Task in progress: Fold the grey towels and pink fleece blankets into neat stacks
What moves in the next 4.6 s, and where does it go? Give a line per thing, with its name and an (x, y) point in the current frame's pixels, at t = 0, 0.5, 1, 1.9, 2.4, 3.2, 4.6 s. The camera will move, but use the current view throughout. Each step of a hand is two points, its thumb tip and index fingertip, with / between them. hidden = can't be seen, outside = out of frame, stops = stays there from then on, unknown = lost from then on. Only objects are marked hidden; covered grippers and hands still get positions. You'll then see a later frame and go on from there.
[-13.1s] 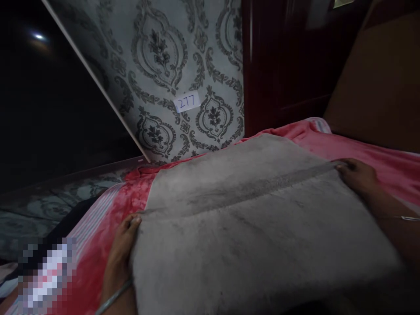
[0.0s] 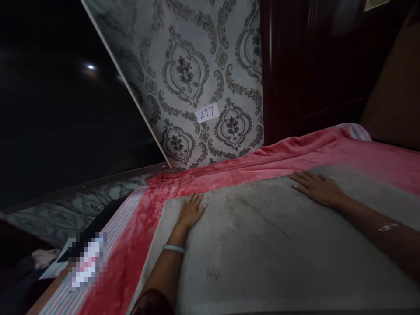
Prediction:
grey towel: (269, 241) (269, 241) (277, 239) (331, 227) (312, 232) (316, 227) (314, 235)
left hand: (203, 205)/(202, 195) (171, 204)/(169, 202) (160, 240)/(164, 235) (307, 225)/(298, 205) (219, 214)/(214, 206) unknown

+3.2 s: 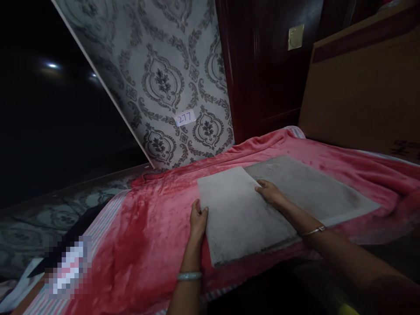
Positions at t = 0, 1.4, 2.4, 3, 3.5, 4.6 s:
grey towel: (272, 206) (265, 204) (262, 204) (262, 198) (224, 218) (226, 214)
right hand: (255, 189)/(250, 186) (228, 181)/(227, 174) (243, 201)/(240, 188) (247, 195)/(243, 185) (245, 212)/(237, 201) (275, 185)/(273, 184)

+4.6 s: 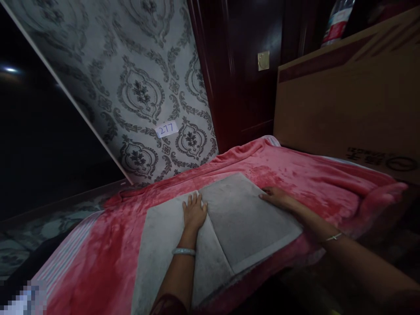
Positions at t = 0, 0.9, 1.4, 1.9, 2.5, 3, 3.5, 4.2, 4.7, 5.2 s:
grey towel: (213, 232) (184, 266) (181, 261) (186, 249) (185, 252) (184, 252) (184, 252) (184, 252) (187, 249) (183, 252)
left hand: (205, 204)/(200, 195) (182, 201)/(190, 202) (164, 228)/(163, 230) (161, 234)/(158, 229) (158, 260)/(158, 250) (196, 225)/(196, 210) (179, 209)/(176, 201) (165, 211)/(162, 206) (159, 214)/(144, 212) (161, 221)/(156, 219)
right hand: (259, 195)/(257, 194) (190, 194)/(189, 193) (177, 231)/(170, 231) (210, 222)/(206, 212) (199, 250)/(194, 235) (189, 290)/(173, 270) (184, 238)/(174, 228) (193, 204)/(194, 194) (197, 200)/(199, 189) (195, 198)/(198, 186)

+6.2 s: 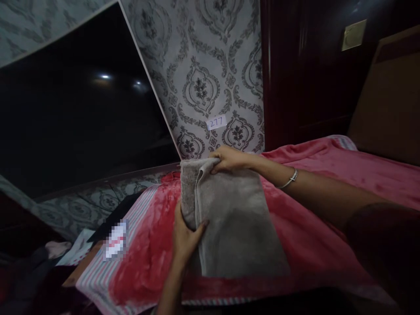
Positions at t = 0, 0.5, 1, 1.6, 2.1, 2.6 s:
grey towel: (230, 219) (213, 157) (252, 229) stops
left hand: (203, 217)/(182, 198) (180, 194)/(178, 191) (210, 263)/(220, 250) (229, 231)/(228, 215) (231, 204)/(228, 194) (232, 203)/(228, 193)
right hand: (212, 174)/(212, 170) (242, 134)/(234, 135) (303, 227)/(286, 221) (293, 217)/(285, 202) (245, 209)/(247, 194) (270, 210)/(272, 196)

